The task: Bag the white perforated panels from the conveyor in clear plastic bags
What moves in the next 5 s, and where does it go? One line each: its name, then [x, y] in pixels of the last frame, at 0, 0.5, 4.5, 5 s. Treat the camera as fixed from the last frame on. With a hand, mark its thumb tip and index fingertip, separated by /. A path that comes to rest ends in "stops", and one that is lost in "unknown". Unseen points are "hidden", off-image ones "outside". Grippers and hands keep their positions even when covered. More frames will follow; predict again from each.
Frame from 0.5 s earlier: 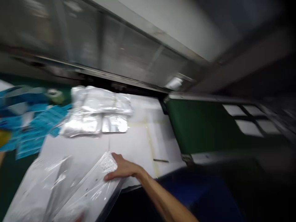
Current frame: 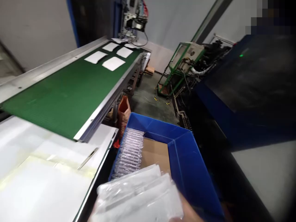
stack of bagged white panels: [138, 199] [161, 147] [149, 154] [149, 154]
left hand: [126, 190]/[123, 179] [157, 146]/[154, 142] unknown

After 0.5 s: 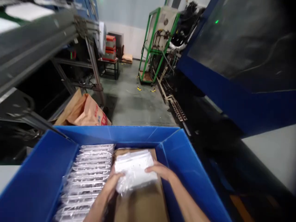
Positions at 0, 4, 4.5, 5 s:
stack of bagged white panels: [136, 171] [110, 198] stops

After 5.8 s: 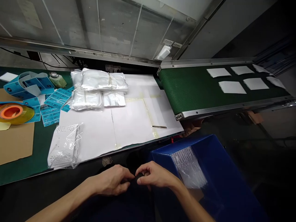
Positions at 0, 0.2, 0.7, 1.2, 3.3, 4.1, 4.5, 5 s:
left hand: [127, 184]/[133, 187] [127, 183]/[134, 187] [131, 179]/[134, 182] [120, 171]/[119, 176] unknown
right hand: [139, 183]/[136, 178] [139, 181]/[137, 178] [139, 181]/[137, 178] [138, 194]/[139, 195] [143, 200]/[150, 203] [152, 221]/outside unknown

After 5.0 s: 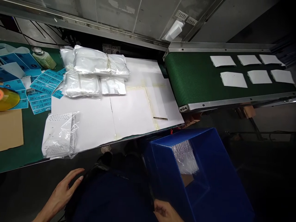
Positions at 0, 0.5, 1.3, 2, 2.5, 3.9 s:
left hand: [81, 176]/[84, 170] [126, 186]/[129, 181] [118, 167]/[121, 161] [126, 180]/[128, 170] [128, 178]/[131, 168] [97, 171]/[98, 161]
right hand: [149, 211]/[154, 220] [150, 204]/[155, 216] [126, 173]/[124, 177] [128, 183]/[136, 188] [128, 180]/[129, 182] [163, 216]/[158, 207]

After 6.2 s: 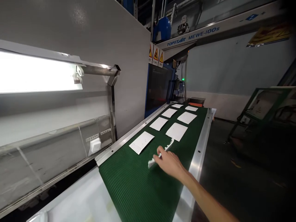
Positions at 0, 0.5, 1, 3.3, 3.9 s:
white perforated panel: [160, 154] outside hidden outside outside
white perforated panel: [142, 142] [142, 142] hidden outside outside
right hand: [154, 157]/[156, 157] [142, 148]/[145, 145] unknown

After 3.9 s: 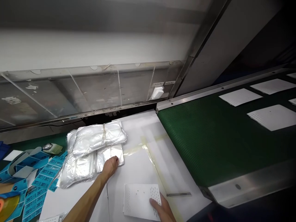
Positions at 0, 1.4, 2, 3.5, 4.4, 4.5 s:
white perforated panel: [142, 202] hidden [119, 185] outside outside outside
white perforated panel: [142, 200] hidden [122, 180] outside outside outside
clear plastic bag: [111, 155] [112, 155] [101, 193] [114, 216] outside outside
left hand: [120, 161]/[118, 161] [110, 144]/[110, 144] [90, 181]/[93, 174] [96, 209]/[104, 195] outside outside

